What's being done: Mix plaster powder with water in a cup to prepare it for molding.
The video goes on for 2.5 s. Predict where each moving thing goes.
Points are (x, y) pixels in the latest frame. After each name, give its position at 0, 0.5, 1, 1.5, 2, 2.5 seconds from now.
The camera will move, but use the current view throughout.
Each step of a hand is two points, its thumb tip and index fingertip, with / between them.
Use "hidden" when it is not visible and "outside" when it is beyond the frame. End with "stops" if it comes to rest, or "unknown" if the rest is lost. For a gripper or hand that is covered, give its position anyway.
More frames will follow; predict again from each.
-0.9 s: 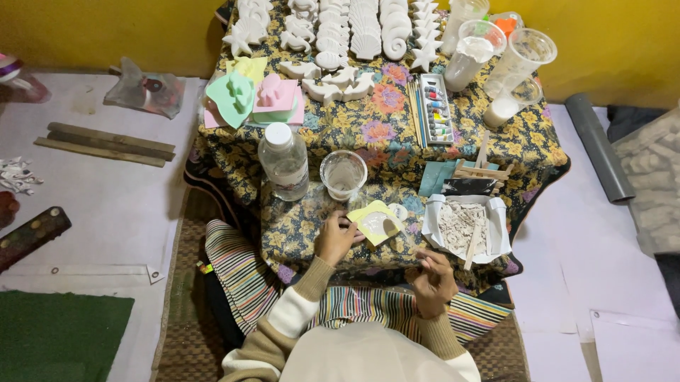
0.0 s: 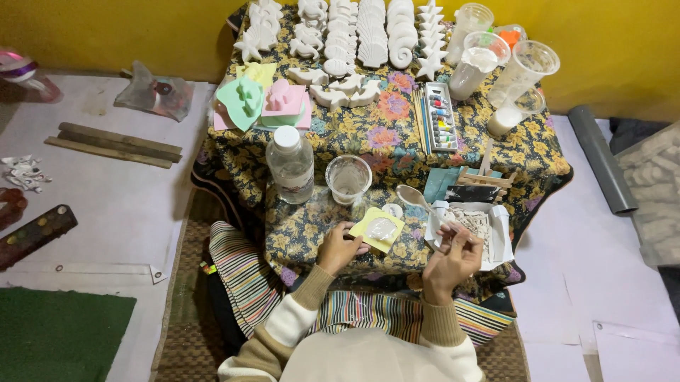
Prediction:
clear plastic cup with plaster mix: (347, 180) (347, 180) (359, 202) (367, 190) stops
plaster-coated spoon: (425, 207) (360, 183) (370, 198) (371, 199) (377, 194) (378, 198)
left hand: (366, 244)/(360, 231) (350, 221)/(330, 209) (358, 196)/(349, 183) (362, 170)/(352, 157) (371, 171)/(349, 155) (371, 171)/(345, 159)
right hand: (466, 231)/(460, 231) (368, 184)/(364, 183) (387, 198)/(382, 199) (384, 216)/(370, 210) (389, 203)/(382, 208) (390, 203)/(389, 204)

